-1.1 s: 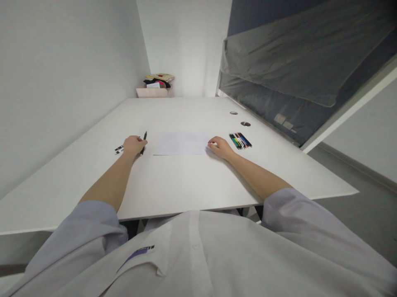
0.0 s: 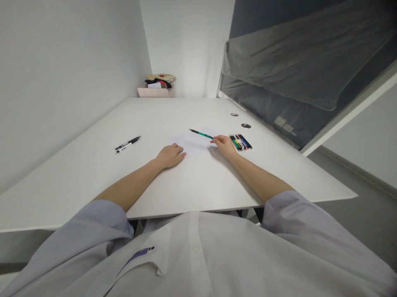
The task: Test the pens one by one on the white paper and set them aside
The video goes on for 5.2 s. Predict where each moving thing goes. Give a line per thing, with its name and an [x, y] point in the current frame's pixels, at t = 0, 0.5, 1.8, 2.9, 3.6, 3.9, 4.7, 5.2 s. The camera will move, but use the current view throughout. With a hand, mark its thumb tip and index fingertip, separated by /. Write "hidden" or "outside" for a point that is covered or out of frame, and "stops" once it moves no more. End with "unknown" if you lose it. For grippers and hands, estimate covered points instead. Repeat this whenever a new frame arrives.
green and black pen: [203, 134] [195, 141] [191, 144] stops
white sheet of paper: [193, 142] [189, 142] [185, 142] stops
left hand: [184, 154]/[183, 152] [174, 146]/[174, 137] [176, 144]/[177, 144] [181, 145]/[177, 144] stops
right hand: [212, 139]/[211, 141] [207, 145]/[205, 146] stops

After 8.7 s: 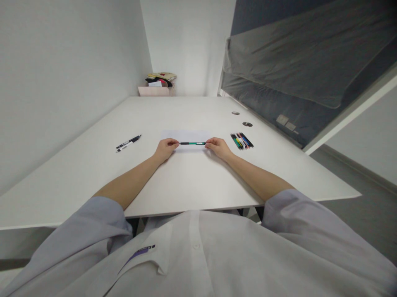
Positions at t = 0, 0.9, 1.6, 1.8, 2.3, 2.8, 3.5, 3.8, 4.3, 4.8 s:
right hand: [205, 145]/[206, 144] [204, 143]/[206, 145] [205, 143]/[207, 146] [206, 143]/[207, 146] [206, 143]/[208, 146] [204, 146]/[202, 144] [200, 149]/[196, 148] stops

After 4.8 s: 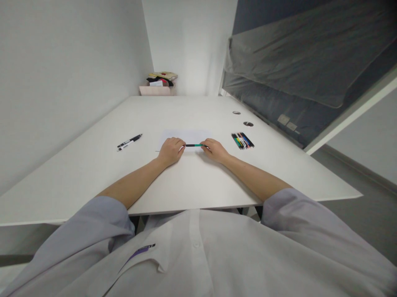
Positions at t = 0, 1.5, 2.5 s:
green and black pen: [196, 145] [196, 146] [207, 140]
right hand: [201, 147]/[198, 148] [202, 148]/[198, 148] [212, 142]/[206, 141]

